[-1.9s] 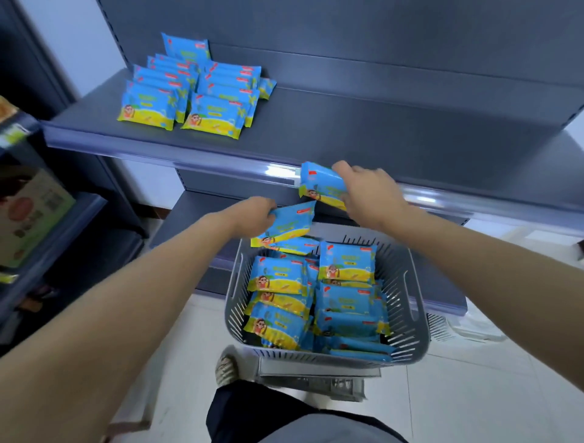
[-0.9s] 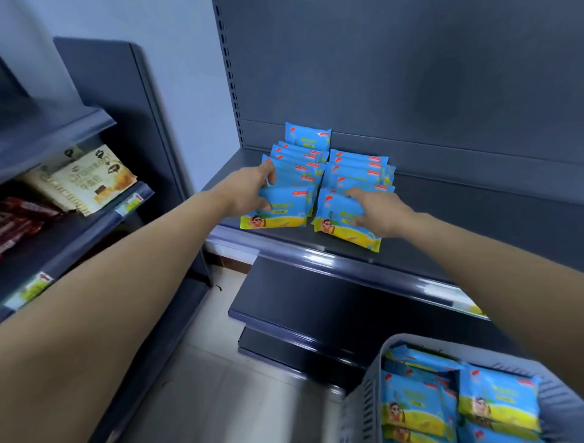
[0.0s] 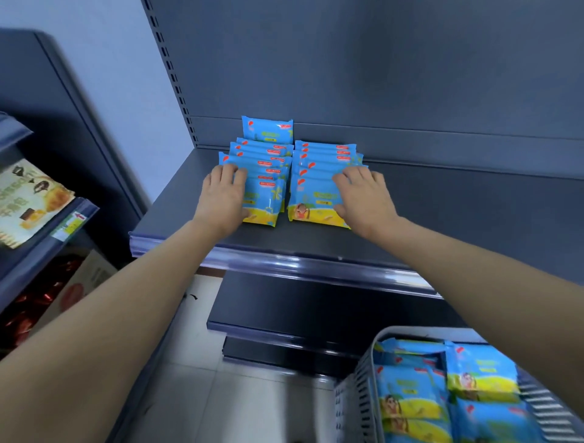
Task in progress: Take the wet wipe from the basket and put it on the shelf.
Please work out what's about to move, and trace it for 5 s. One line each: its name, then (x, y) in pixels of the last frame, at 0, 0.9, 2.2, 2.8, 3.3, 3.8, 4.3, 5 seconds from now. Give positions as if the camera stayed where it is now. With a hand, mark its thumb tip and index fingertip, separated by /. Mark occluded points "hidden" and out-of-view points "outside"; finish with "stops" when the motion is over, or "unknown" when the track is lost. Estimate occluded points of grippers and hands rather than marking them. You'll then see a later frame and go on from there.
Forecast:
blue and yellow wet wipe pack: (411, 347) (411, 347) (458, 352) (375, 220) (333, 219) (338, 220) stops
blue and yellow wet wipe pack: (482, 370) (482, 370) (478, 376) (459, 212) (414, 196) (413, 175) (390, 166) (398, 169)
left hand: (249, 211)/(241, 171) (477, 343)/(480, 318) (448, 346)/(440, 333) (348, 220)/(343, 201) (321, 211)/(323, 191) (359, 184)/(366, 161) (363, 173)/(369, 157) (468, 256)/(469, 232)
right hand: (340, 197)/(338, 177) (531, 355)/(521, 329) (509, 368)/(478, 347) (496, 215)/(477, 193) (434, 191)/(423, 176) (432, 169)/(424, 155) (408, 160)/(399, 140) (511, 257)/(509, 236)

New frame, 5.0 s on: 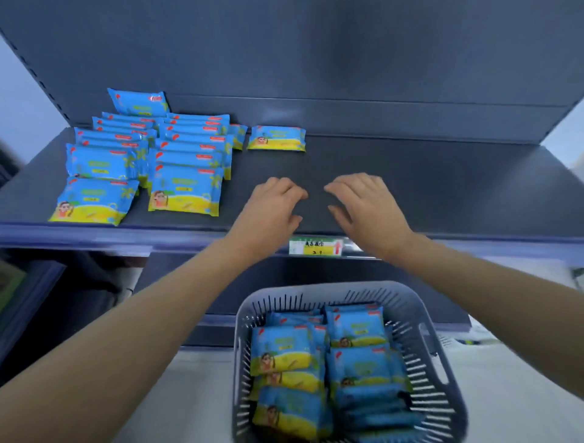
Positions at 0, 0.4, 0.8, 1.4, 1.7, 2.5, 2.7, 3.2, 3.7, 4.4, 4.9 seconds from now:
blue and yellow wet wipe pack: (285, 348) (285, 348) (292, 341) (288, 350) (301, 288) (275, 169) (276, 166) (279, 159) stops
blue and yellow wet wipe pack: (356, 326) (356, 326) (356, 326) (355, 324) (337, 183) (279, 138) (279, 133) stops
left hand: (300, 214)/(304, 191) (315, 339)/(310, 311) (286, 353)/(284, 320) (276, 354)/(276, 340) (286, 291)/(283, 276) (263, 163)/(263, 143) (267, 155)/(263, 134) (279, 137)/(274, 121) (335, 154)/(327, 115) (307, 374)/(306, 338) (288, 371)/(287, 331)
right hand: (337, 211)/(333, 192) (374, 350)/(359, 323) (370, 364)/(367, 347) (376, 314)/(365, 312) (354, 187)/(350, 173) (282, 140)/(280, 123) (285, 128)/(281, 116) (315, 120)/(305, 106) (374, 162)/(371, 116) (370, 405)/(367, 381) (378, 341)/(370, 331)

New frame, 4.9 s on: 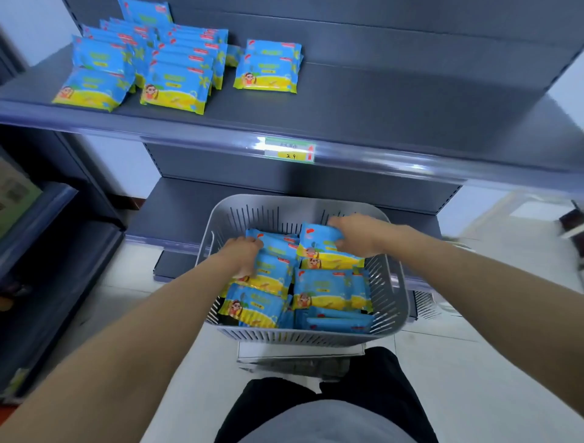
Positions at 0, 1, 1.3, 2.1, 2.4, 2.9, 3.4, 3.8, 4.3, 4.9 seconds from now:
blue and yellow wet wipe pack: (265, 272) (251, 86) stops
blue and yellow wet wipe pack: (328, 247) (287, 77) (279, 77) (270, 65) (270, 65) (270, 65) (270, 65) (270, 65) (270, 65) hidden
blue and yellow wet wipe pack: hidden (272, 253) (272, 253) (272, 253) (272, 253) (272, 253) (272, 253) (272, 253) (275, 258) (239, 115)
blue and yellow wet wipe pack: hidden (328, 249) (328, 249) (328, 249) (328, 249) (328, 249) (328, 249) (328, 249) (323, 225) (272, 94)
left hand: (256, 272)/(261, 241) (241, 88)/(240, 66) (240, 82)/(240, 66) (244, 19)/outside outside (266, 113)/(259, 58) (261, 238)/(264, 211) (265, 252)/(268, 229) (265, 249)/(269, 233) (222, 111)/(216, 94)
right hand: (338, 242)/(333, 236) (283, 68)/(285, 55) (277, 73)/(286, 59) (273, 5)/outside outside (303, 130)/(306, 78) (323, 268)/(317, 248) (325, 293)/(325, 270) (335, 222)/(336, 208) (268, 91)/(267, 70)

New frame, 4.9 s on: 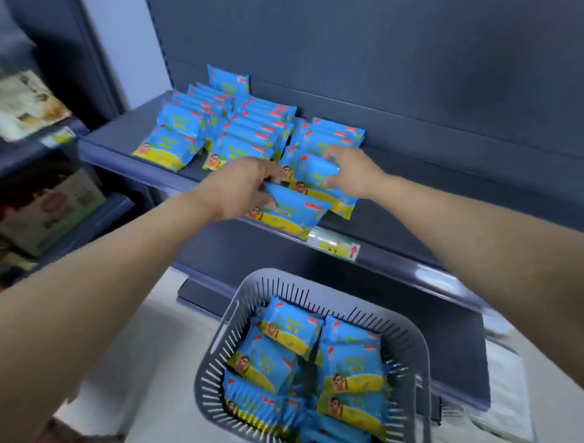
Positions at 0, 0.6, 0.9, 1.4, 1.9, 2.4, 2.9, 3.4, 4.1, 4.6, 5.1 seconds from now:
blue and yellow wet wipe pack: (287, 210) (289, 170) (303, 181) stops
blue and yellow wet wipe pack: (324, 183) (320, 159) (324, 162) (324, 162) (324, 162) (324, 162) (324, 162) (324, 162) hidden hidden hidden
blue and yellow wet wipe pack: (291, 326) (291, 326) (291, 326) (291, 326) (291, 326) (291, 326) (295, 330) (370, 267) (392, 173) (396, 163) (391, 164)
blue and yellow wet wipe pack: (351, 333) (351, 333) (351, 333) (351, 333) (351, 333) (351, 333) (355, 336) (411, 197) (407, 151) (423, 163) (423, 163)
left hand: (272, 206)/(270, 190) (278, 160)/(278, 143) (296, 170)/(292, 151) (302, 200)/(303, 173) (284, 334)/(289, 308) (279, 332)/(287, 306) (282, 330)/(288, 307) (358, 267)/(358, 248) (386, 170)/(383, 158) (393, 154)/(397, 134) (409, 131)/(420, 102)
right hand: (321, 182)/(324, 161) (320, 158)/(325, 142) (344, 145)/(341, 136) (343, 206)/(343, 189) (347, 350)/(346, 322) (351, 380)/(357, 342) (363, 346)/(372, 330) (414, 208)/(439, 188) (407, 148)/(412, 136) (422, 126)/(420, 121) (452, 114)/(461, 84)

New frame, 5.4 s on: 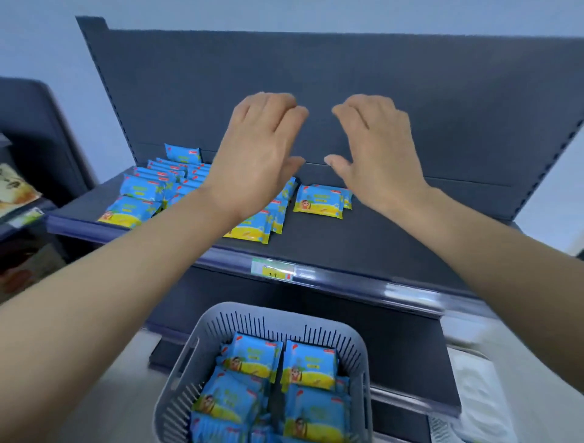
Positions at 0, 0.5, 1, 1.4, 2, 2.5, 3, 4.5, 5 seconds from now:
blue and yellow wet wipe pack: (252, 357) (252, 357) (252, 357) (252, 357) (258, 360) (266, 342) (302, 232) (326, 221) (326, 221)
blue and yellow wet wipe pack: (309, 366) (309, 366) (309, 366) (309, 366) (302, 368) (300, 310) (332, 223) (330, 201) (330, 201)
left hand: (293, 160)/(294, 115) (269, 334)/(273, 297) (234, 375)/(240, 344) (240, 361)/(245, 336) (245, 357)/(249, 336) (255, 337)/(252, 324) (288, 234)/(280, 218) (313, 193)/(313, 163) (277, 320)/(280, 282)
right hand: (329, 157)/(338, 112) (312, 333)/(309, 290) (316, 377)/(313, 354) (307, 374)/(310, 344) (325, 369)/(319, 346) (318, 311)/(313, 295) (333, 220)/(335, 207) (347, 193)/(348, 167) (304, 303)/(299, 269)

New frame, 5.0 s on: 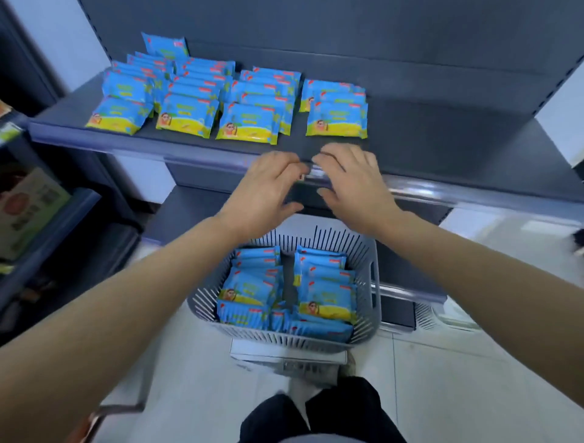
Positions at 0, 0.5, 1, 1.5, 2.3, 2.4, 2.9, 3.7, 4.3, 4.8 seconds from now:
blue and yellow wet wipe pack: (247, 288) (247, 288) (252, 292) (249, 293) (310, 131) (309, 129) (316, 126) (317, 131) stops
blue and yellow wet wipe pack: (327, 300) (327, 300) (325, 300) (319, 256) (345, 126) (340, 125) (336, 109) (332, 110) stops
left hand: (297, 207)/(299, 170) (254, 277)/(261, 250) (251, 289)/(257, 264) (247, 299)/(251, 276) (300, 130)/(295, 116) (300, 128)/(296, 115) (312, 121)/(310, 109) (313, 110)/(314, 81) (265, 256)/(270, 236) (254, 283)/(260, 260)
right hand: (323, 191)/(318, 158) (322, 295)/(313, 269) (332, 301)/(329, 282) (331, 250)/(323, 242) (341, 130)/(340, 105) (335, 129)/(335, 109) (333, 110)/(333, 94) (349, 103)/(346, 88) (319, 274)/(318, 260) (328, 299)/(328, 292)

